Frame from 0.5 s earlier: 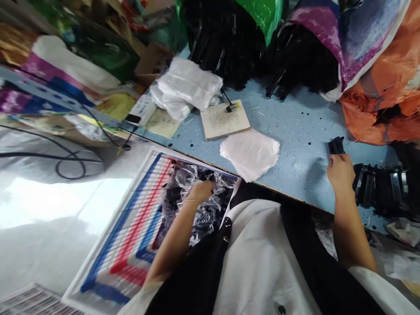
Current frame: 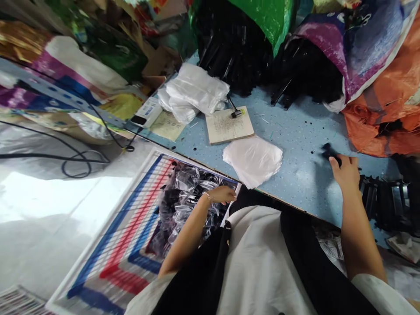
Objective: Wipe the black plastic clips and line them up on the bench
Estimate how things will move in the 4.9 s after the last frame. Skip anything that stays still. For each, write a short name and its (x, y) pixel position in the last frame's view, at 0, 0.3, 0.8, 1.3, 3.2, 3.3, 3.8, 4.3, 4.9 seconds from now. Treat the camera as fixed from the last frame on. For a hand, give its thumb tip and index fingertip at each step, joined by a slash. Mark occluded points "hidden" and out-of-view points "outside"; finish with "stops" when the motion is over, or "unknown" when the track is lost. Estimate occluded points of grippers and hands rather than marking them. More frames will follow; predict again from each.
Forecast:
purple printed sack: (348, 48) (348, 48) (348, 48) (348, 48) (347, 17) (345, 22) (339, 39) (333, 43) (333, 43)
pair of black clips: (331, 156) (325, 161) (298, 174) (273, 168) hidden hidden hidden hidden hidden
right hand: (330, 160)/(337, 156) (322, 166)/(328, 161) (298, 188)/(295, 188) (278, 178)/(272, 179) (346, 52)/(347, 57) (338, 54)/(341, 59) (327, 101)/(329, 98) (326, 126)/(326, 122) (351, 148)/(342, 143)

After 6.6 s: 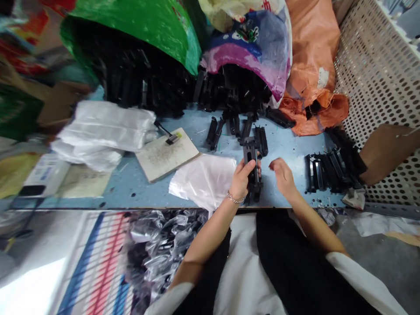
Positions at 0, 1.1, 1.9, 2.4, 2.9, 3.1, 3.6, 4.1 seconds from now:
black plastic clip: (253, 168) (250, 184) hidden hidden hidden hidden hidden hidden
black plastic clip: (262, 141) (263, 140) (239, 169) (250, 184) hidden hidden hidden hidden
black plastic clip: (280, 118) (280, 118) (280, 118) (278, 118) (255, 170) (243, 170) (236, 184) hidden
black plastic clip: (246, 129) (246, 129) (246, 129) (246, 129) (246, 129) (246, 129) (246, 129) (241, 162)
left hand: (255, 160)/(259, 155) (249, 174)/(243, 162) (233, 159)/(231, 152) (248, 174)/(242, 161) (259, 166)/(258, 172) (247, 161)/(248, 166) (236, 172)/(229, 166) (228, 159)/(239, 153)
right hand: (273, 166)/(266, 170) (265, 144)/(262, 147) (243, 194)/(248, 192) (282, 117)/(281, 124) (260, 154)/(260, 156) (256, 157)/(255, 168) (249, 143)/(247, 150) (246, 157)/(241, 159)

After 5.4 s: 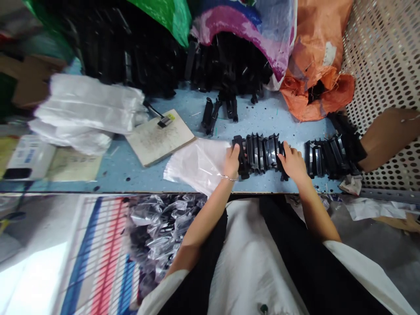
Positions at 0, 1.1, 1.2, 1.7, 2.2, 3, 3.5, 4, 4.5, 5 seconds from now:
pair of black clips: hidden (212, 120) (223, 116) (222, 139) (216, 176) hidden hidden hidden hidden hidden
pair of black clips: hidden hidden hidden (231, 154) (231, 154) (248, 156) (234, 123) (181, 130) (194, 128) (192, 125)
small clear plastic bag: (198, 164) (199, 165) (200, 164) (197, 165) (199, 163) (133, 218) hidden hidden hidden hidden
small clear plastic bag: hidden hidden hidden hidden hidden (205, 165) (201, 161) (191, 162) (184, 167) (184, 167)
left hand: (237, 145)/(244, 148) (200, 175)/(188, 163) (202, 173)/(195, 163) (207, 164)/(209, 166) (195, 172)/(199, 155) (149, 215)/(150, 216) (219, 165)/(222, 168) (213, 173)/(216, 172) (135, 150)/(133, 154) (143, 146)/(140, 148)
right hand: (280, 155)/(285, 143) (207, 143)/(212, 142) (215, 139)/(219, 137) (228, 146)/(217, 156) (231, 174)/(222, 193) (252, 140)/(242, 142) (250, 136)/(249, 136) (205, 146)/(204, 149) (208, 148)/(209, 147) (203, 145)/(205, 144)

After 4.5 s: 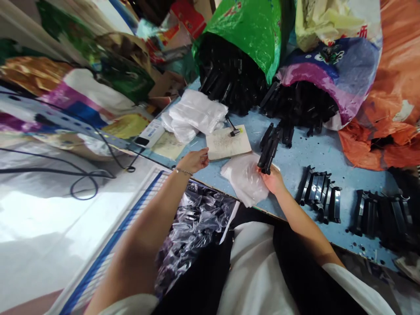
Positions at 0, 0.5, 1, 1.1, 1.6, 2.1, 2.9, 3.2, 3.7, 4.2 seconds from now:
pair of black clips: (269, 151) (266, 148) (285, 166) (292, 172) (279, 166) (277, 162) (262, 184) (259, 186) hidden hidden
small clear plastic bag: (247, 178) (247, 178) (248, 174) (249, 176) (249, 177) (249, 178) (253, 177) (256, 182) hidden hidden
left hand: (209, 150)/(207, 152) (216, 148)/(213, 149) (256, 185)/(256, 186) (258, 185)/(256, 188) (249, 181)/(252, 180) (255, 179)/(254, 179) (248, 192)/(262, 177) (253, 217)/(264, 202) (252, 190)/(254, 190) (251, 178)/(252, 178)
right hand: (263, 166)/(263, 165) (259, 161)/(260, 161) (284, 180)/(283, 180) (289, 186)/(289, 188) (273, 178)/(274, 177) (272, 175)/(274, 176) (264, 188)/(263, 192) (268, 203)/(263, 204) (305, 194)/(310, 184) (313, 197)/(314, 186)

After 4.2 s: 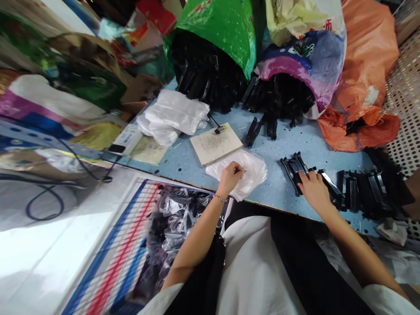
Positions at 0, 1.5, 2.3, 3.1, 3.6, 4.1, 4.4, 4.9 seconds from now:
pair of black clips: (293, 173) (256, 185) (248, 173) hidden hidden hidden hidden hidden
pair of black clips: (329, 186) (329, 186) (329, 186) (286, 171) (260, 187) (267, 177) (260, 183) (255, 178)
left hand: (241, 173)/(242, 172) (233, 174)/(237, 165) (251, 202)/(260, 186) (251, 178)/(250, 180) (237, 174)/(243, 170) (239, 182)/(238, 163) (240, 182)/(239, 162) (244, 218)/(255, 206)
right hand: (300, 182)/(301, 172) (262, 190)/(263, 196) (252, 184)/(253, 187) (291, 176)/(292, 172) (266, 195)/(264, 196) (263, 192)/(260, 188) (259, 193)/(255, 190) (267, 198)/(262, 194)

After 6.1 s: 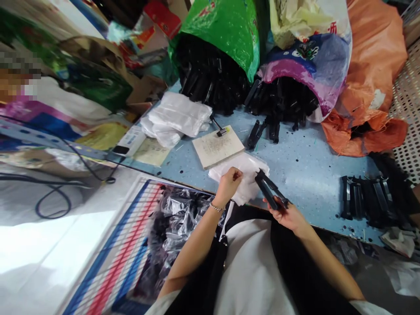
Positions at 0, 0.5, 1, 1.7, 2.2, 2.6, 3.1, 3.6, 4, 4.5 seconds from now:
pair of black clips: (271, 192) (279, 187) (275, 190) (273, 187) (259, 174) (212, 195) hidden hidden hidden hidden
black plastic clip: (274, 130) (274, 130) (274, 130) (274, 130) (274, 130) (274, 130) (274, 130) (274, 128) (282, 154) (300, 172)
small clear plastic bag: (241, 175) (239, 175) (240, 174) (240, 176) (255, 174) (213, 193) hidden hidden hidden hidden
left hand: (242, 177)/(242, 176) (246, 178)/(244, 174) (247, 177)/(242, 173) (240, 175)/(245, 170) (255, 201)/(270, 186) (218, 227)/(227, 217) (227, 203)/(223, 200) unknown
right hand: (271, 197)/(268, 196) (278, 197)/(273, 197) (272, 197)/(265, 200) (270, 196)/(263, 201) (262, 185)/(262, 188) (251, 209)/(247, 201) (268, 197)/(265, 194) (272, 137)/(277, 132) (285, 155)/(283, 148) (320, 153)/(311, 167)

